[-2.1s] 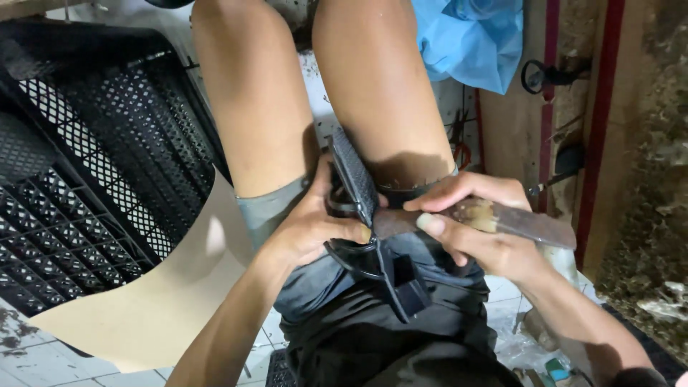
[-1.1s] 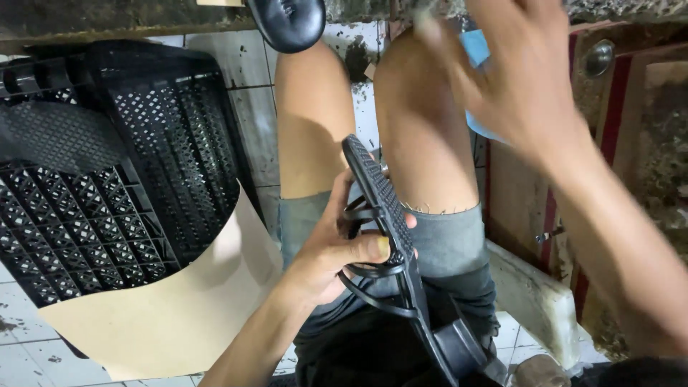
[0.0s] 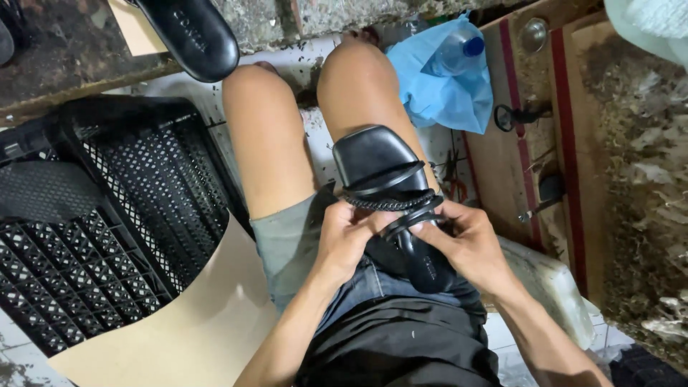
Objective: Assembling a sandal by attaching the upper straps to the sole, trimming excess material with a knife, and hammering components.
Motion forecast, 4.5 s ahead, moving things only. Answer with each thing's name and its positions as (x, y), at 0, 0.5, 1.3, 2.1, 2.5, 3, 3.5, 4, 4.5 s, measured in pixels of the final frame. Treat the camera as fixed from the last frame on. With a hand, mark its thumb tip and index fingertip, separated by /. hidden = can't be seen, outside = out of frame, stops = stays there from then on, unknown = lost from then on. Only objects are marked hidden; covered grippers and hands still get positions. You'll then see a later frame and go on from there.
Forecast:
black strappy heeled sandal: (394, 210) (382, 195) (369, 173) (386, 222) (388, 244) (394, 246) (395, 259) (397, 272) (411, 290)
left hand: (390, 213)/(386, 202) (381, 194)/(375, 186) (415, 196)/(398, 191) (393, 259)/(371, 222) (375, 262)/(365, 258) (390, 282)/(374, 263) (386, 270)/(367, 270) (388, 264)/(355, 258) (406, 272)/(387, 280)
right hand: (410, 225)/(417, 229) (415, 235)/(416, 222) (403, 240)/(414, 200) (400, 269)/(409, 230) (388, 275)/(412, 268) (396, 252)/(409, 260) (408, 258)/(405, 251) (419, 259)/(422, 275) (420, 269)/(444, 260)

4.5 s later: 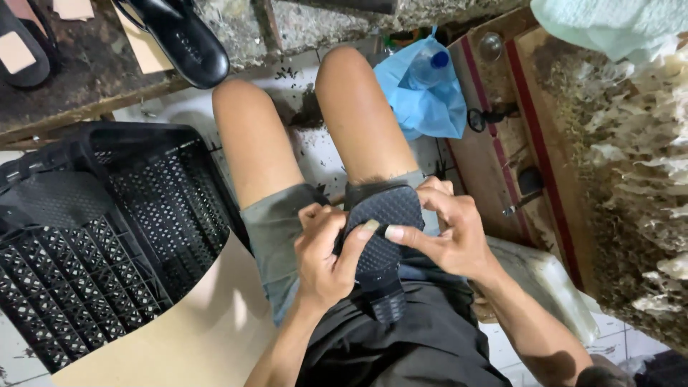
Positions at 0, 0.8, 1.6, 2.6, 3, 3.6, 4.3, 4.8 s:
black strappy heeled sandal: (381, 245) (383, 241) (355, 204) (335, 204) (334, 209) (377, 197) (329, 213) (342, 209)
black strappy heeled sandal: (181, 34) (181, 34) (181, 34) (181, 34) (181, 34) (181, 34) outside (43, 79)
left hand: (371, 223)/(357, 235) (376, 228)/(357, 208) (345, 232)/(346, 237) (348, 258)/(321, 254) (278, 227)/(277, 197) (352, 198)/(338, 188) (176, 8)/(121, 7) (85, 137)/(109, 104)
right hand: (389, 230)/(409, 220) (416, 167)/(414, 196) (400, 225)/(393, 208) (372, 275)/(392, 227) (389, 252)/(405, 196) (414, 215)/(418, 190) (378, 243)/(363, 181) (393, 247)/(412, 174)

